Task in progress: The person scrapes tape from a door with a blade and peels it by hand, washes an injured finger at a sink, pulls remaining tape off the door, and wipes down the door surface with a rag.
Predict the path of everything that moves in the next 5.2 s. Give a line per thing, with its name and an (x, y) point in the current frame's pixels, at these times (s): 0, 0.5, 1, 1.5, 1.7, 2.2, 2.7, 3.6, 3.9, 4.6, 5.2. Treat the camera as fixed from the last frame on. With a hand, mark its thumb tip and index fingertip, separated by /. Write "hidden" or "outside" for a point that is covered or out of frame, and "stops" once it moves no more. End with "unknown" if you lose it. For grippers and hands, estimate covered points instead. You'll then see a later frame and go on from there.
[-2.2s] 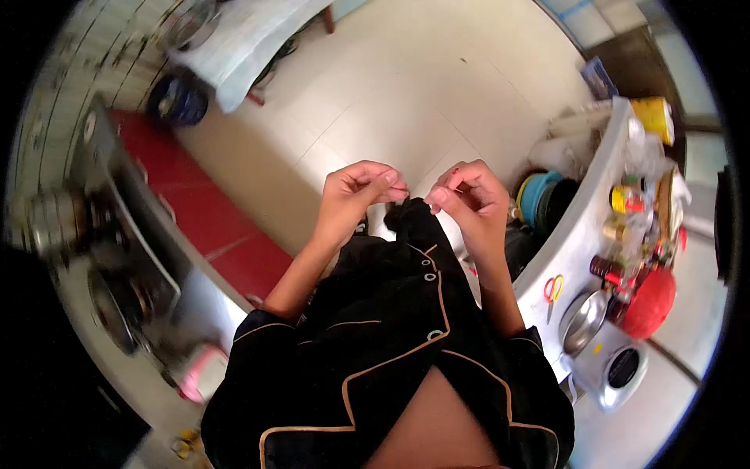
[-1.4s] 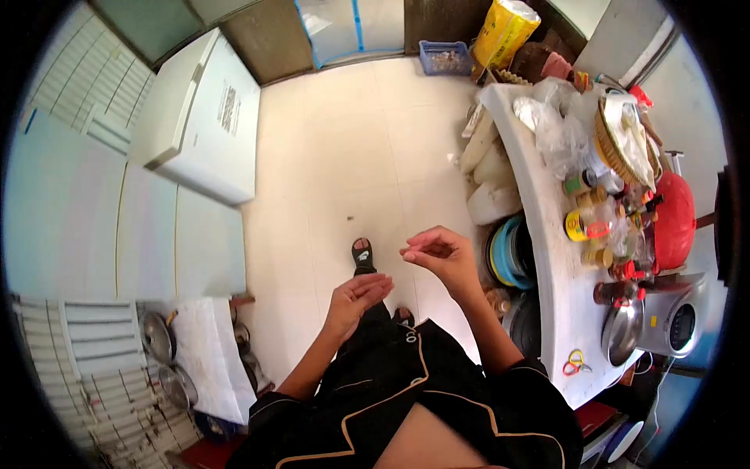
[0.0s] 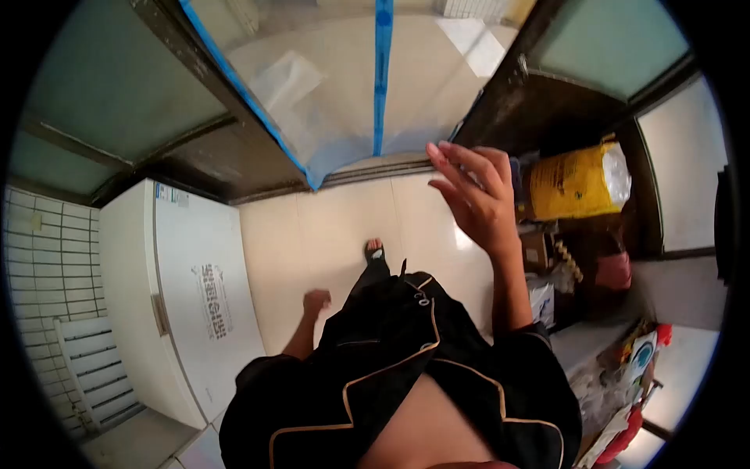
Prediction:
blue-edged mesh door curtain: (382, 80) outside outside outside hidden hidden hidden hidden hidden hidden outside
left hand: (326, 295)/(325, 298) (353, 22)/(330, 2) (458, 9)/outside (376, 21)/(382, 25) (344, 5)/(345, 9) (288, 25)/(289, 30) outside outside outside outside outside
right hand: (441, 185)/(432, 152) (319, 25)/(321, 23) outside outside outside outside outside outside outside outside outside

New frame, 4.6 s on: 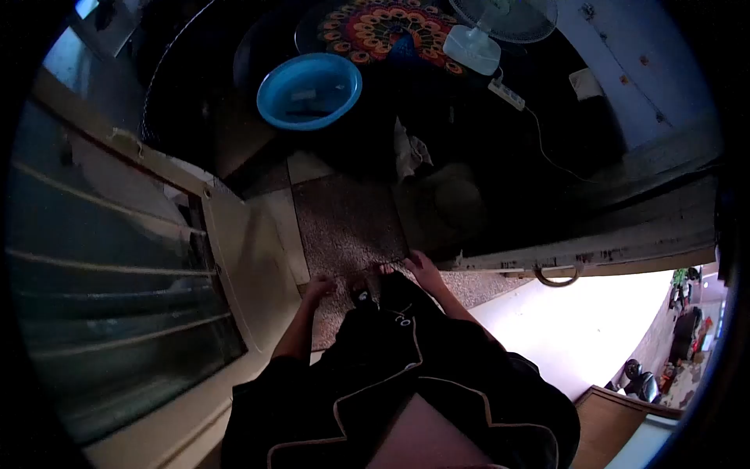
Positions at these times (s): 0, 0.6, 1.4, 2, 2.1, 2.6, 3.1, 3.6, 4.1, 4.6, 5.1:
cream door with barred glass pane: (609, 229) (609, 229) (609, 229) (609, 229) (609, 229) (522, 259) (513, 261) (502, 246) (525, 197) (534, 193) (548, 177)
grayish-white rag: (410, 150) (392, 138) (395, 248) (398, 143) stops
left hand: (335, 279)/(335, 281) (321, 238)/(320, 244) (401, 237)/(398, 228) (484, 225)/(489, 213) (488, 247)/(499, 230) (468, 273)/(468, 264) (459, 274)/(465, 265) (464, 272)/(473, 266) (478, 273)/(469, 266) (480, 270)/(471, 263) (484, 276)/(478, 262)
right hand: (407, 260)/(414, 249) (400, 160)/(405, 145) (380, 280)/(390, 270) (443, 331)/(440, 329) (456, 325)/(452, 322) (427, 332)/(420, 332) (454, 294)/(463, 288) (460, 277)/(473, 271) (451, 272)/(460, 267) (457, 274)/(465, 266) (464, 275)/(471, 265)

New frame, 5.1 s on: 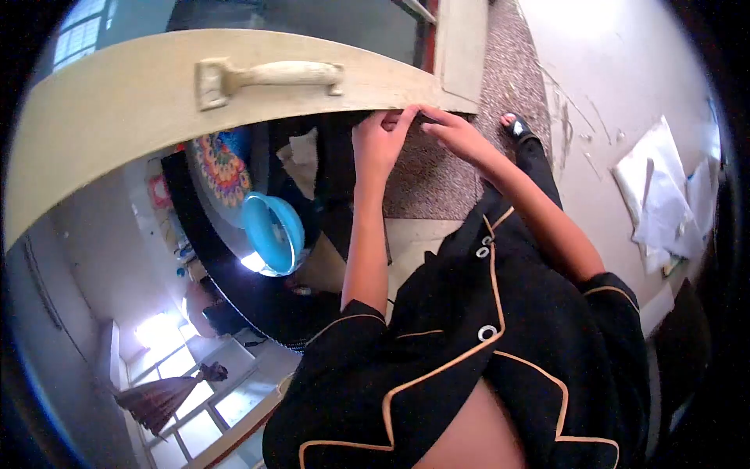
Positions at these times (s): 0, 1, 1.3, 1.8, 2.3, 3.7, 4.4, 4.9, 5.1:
cream door with barred glass pane: (275, 23) hidden hidden hidden hidden hidden hidden outside outside
right hand: (420, 128)/(417, 107) (304, 109)/(298, 72) (285, 95)/(282, 86) (279, 101)/(277, 87) (270, 97)/(281, 92) (270, 101)/(275, 90) (279, 97)/(279, 88) (271, 100)/(272, 90) (270, 98)/(271, 88)

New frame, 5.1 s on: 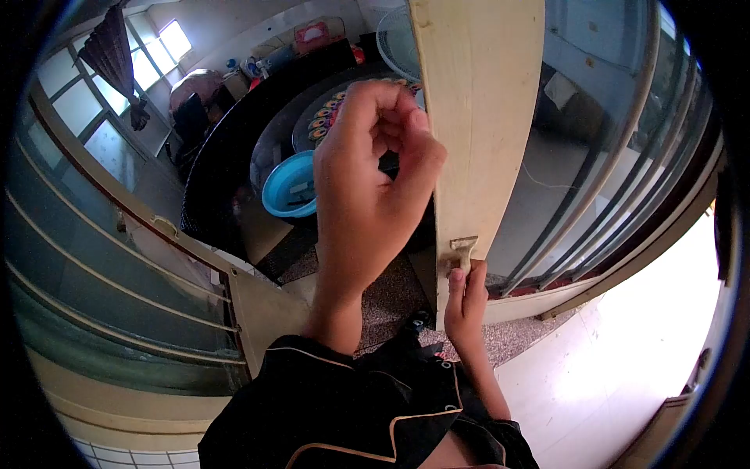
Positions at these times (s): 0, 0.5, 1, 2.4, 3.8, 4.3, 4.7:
cream door with barred glass pane: (574, 147) (578, 140) (585, 142) (594, 131) (586, 129) (585, 122) (609, 90)
left hand: (429, 129)/(414, 113) (424, 132)/(410, 118) (427, 135)/(415, 130) (432, 116)/(409, 109) (455, 20)/outside outside (485, 151)/(396, 55)

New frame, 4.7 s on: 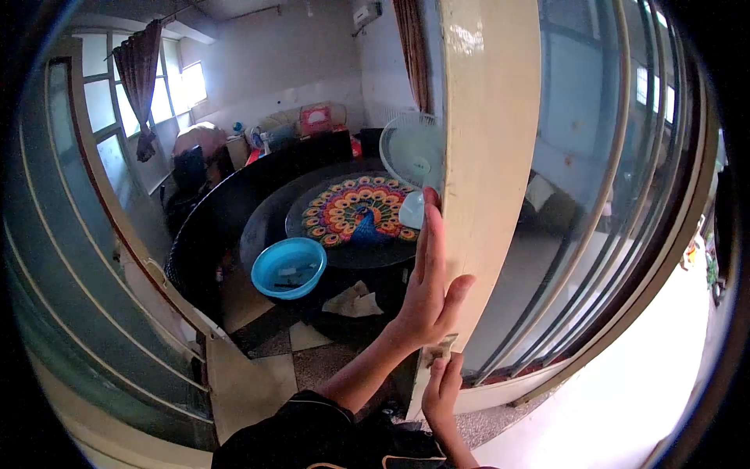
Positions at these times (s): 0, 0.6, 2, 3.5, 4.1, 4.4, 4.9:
cream door with barred glass pane: (574, 205) (579, 185) (596, 161) (600, 161) (612, 163) stops
left hand: (473, 274)/(424, 205) (498, 194)/(401, 35) unknown

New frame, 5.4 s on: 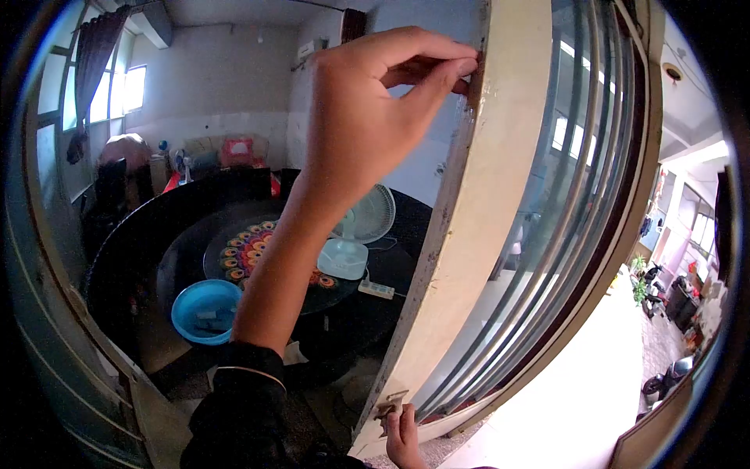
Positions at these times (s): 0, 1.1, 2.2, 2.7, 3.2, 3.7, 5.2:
cream door with barred glass pane: (539, 223) (532, 225) (534, 219) (534, 219) (534, 209) (521, 201) (525, 179)
left hand: (453, 70)/(464, 53) (462, 71)/(466, 83) (459, 51)/(460, 46) (464, 47)/(468, 47) (496, 13)/outside outside unknown
right hand: (390, 414)/(391, 402) (396, 410)/(392, 412) (395, 410)/(392, 411) (391, 413)/(387, 402) (398, 411)/(399, 391) (402, 408)/(389, 393) (426, 410)/(393, 398)

